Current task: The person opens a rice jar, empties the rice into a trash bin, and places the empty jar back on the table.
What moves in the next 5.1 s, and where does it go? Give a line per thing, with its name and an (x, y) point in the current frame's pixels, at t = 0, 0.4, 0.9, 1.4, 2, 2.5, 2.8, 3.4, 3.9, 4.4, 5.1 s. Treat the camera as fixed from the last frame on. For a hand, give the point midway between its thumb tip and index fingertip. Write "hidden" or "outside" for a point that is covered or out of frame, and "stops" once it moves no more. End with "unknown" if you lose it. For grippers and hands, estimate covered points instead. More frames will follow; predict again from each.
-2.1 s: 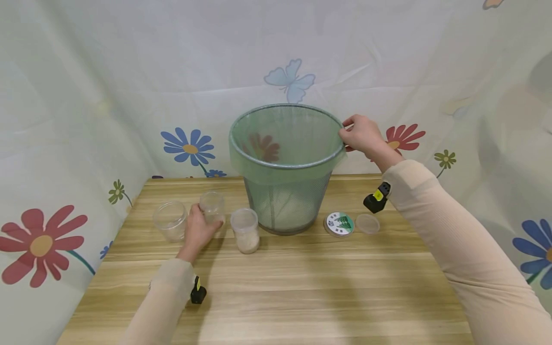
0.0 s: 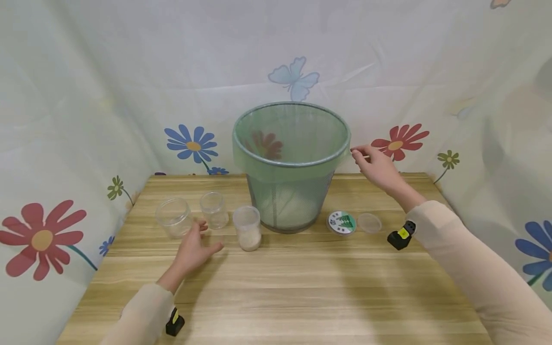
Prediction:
clear plastic jar of rice: (248, 230) (248, 230) (248, 230) (248, 230) (248, 230) (249, 230) (251, 231) (260, 233) (275, 229) (284, 225) (287, 225)
translucent screw lid of the rice jar: (247, 217) (247, 217) (247, 217) (247, 217) (246, 216) (249, 217) (252, 218) (266, 220) (285, 217) (297, 215) (305, 217)
left hand: (220, 230) (232, 237) (246, 240) (251, 234) (255, 231) (256, 233) (257, 235) (265, 235) (276, 233) (284, 228) (288, 228)
right hand: (354, 153) (351, 170) (344, 186) (331, 203) (319, 210) (310, 213) (307, 216) (301, 218) (299, 213) (300, 209) (303, 213)

